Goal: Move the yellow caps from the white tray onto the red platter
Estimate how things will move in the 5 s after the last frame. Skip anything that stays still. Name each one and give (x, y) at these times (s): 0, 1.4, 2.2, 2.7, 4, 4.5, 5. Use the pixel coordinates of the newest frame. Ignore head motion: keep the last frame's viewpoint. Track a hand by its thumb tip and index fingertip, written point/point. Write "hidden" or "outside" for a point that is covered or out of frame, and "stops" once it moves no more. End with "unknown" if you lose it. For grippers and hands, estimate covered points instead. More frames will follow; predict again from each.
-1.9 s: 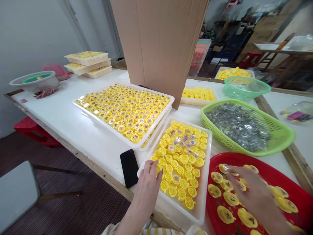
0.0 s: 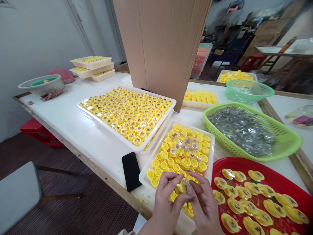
yellow plastic cap: (185, 186) (182, 190) outside outside hidden hidden hidden
left hand: (189, 194)/(185, 175) (179, 192)/(178, 176) outside/(193, 218) outside/(200, 216) unknown
right hand: (190, 186)/(188, 175) (189, 197)/(189, 184) outside outside (260, 207)/(255, 189) outside/(248, 218) (245, 200)/(237, 183)

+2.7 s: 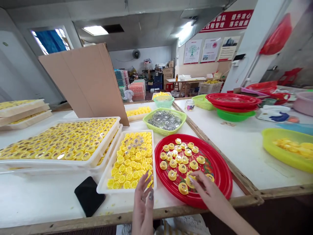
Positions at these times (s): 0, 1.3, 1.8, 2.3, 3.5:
right hand: (191, 180)/(189, 179) (183, 156)/(179, 148) (184, 175)/(175, 162) (171, 154)/(164, 147) (153, 163)/(152, 168)

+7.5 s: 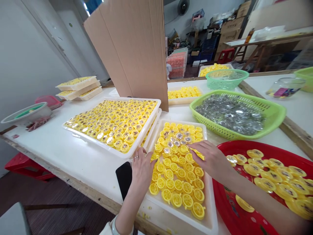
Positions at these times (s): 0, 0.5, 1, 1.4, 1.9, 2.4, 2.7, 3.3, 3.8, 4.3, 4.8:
yellow plastic cap: (155, 157) (187, 186) (201, 194) (204, 198) (203, 199) (198, 194) (199, 195) (201, 197) (204, 197) (211, 205) (215, 210)
left hand: (153, 158)/(152, 154) (191, 191)/(188, 180) (200, 200)/(202, 188) (201, 202)/(208, 191) (206, 203)/(209, 189) (190, 188)/(188, 176) (191, 187)/(195, 181) (195, 190)/(203, 194) (200, 191)/(205, 190) (207, 199)/(210, 192) (212, 202)/(212, 194)
right hand: (192, 151)/(187, 149) (212, 181)/(204, 177) (213, 197)/(218, 210) (212, 197)/(215, 209) (207, 203)/(208, 205) (207, 208)/(206, 189) (208, 205)/(206, 181) (203, 205)/(199, 191) (206, 204)/(200, 190) (219, 209)/(205, 198) (224, 216)/(210, 197)

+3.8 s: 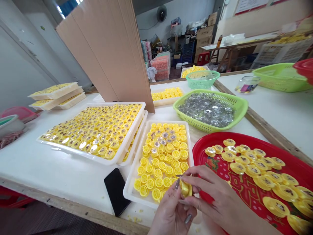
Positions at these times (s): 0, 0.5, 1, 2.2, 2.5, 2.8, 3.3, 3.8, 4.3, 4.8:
yellow plastic cap: (185, 188) (190, 194) (195, 198) (218, 189) (223, 187) stops
yellow plastic cap: hidden hidden hidden (147, 150) (146, 150) (147, 148) (145, 149) (152, 169) (165, 176) (179, 195)
left hand: (181, 183)/(187, 182) (187, 190)/(191, 183) (192, 191)/(192, 184) (150, 156)/(147, 150) (145, 155)/(142, 147) (147, 153)/(145, 147) (146, 152)/(144, 148) (156, 173)/(152, 169) (170, 179)/(165, 171) (191, 211)/(180, 190)
right hand: (188, 195)/(182, 182) (197, 196)/(186, 189) (202, 202)/(190, 187) (205, 171)/(204, 161) (176, 152)/(175, 148) (173, 149)/(171, 146) (169, 147)/(171, 144) (183, 148)/(176, 146) (180, 145)/(181, 144) (191, 193)/(183, 188)

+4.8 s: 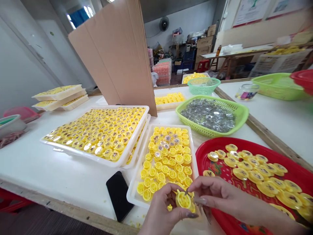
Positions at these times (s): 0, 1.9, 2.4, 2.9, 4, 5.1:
yellow plastic cap: (184, 200) hidden hidden (242, 214) stops
yellow plastic cap: hidden hidden hidden hidden (173, 187) (183, 192)

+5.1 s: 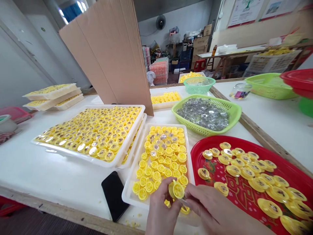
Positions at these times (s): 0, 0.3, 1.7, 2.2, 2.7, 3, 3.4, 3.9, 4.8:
yellow plastic cap: hidden hidden (153, 156) (154, 155) (155, 158) (162, 170) (177, 190) (175, 187) (154, 183)
left hand: (181, 197)/(177, 181) (190, 207)/(179, 181) unknown
right hand: (185, 199)/(190, 209) (186, 190)/(190, 200) unknown

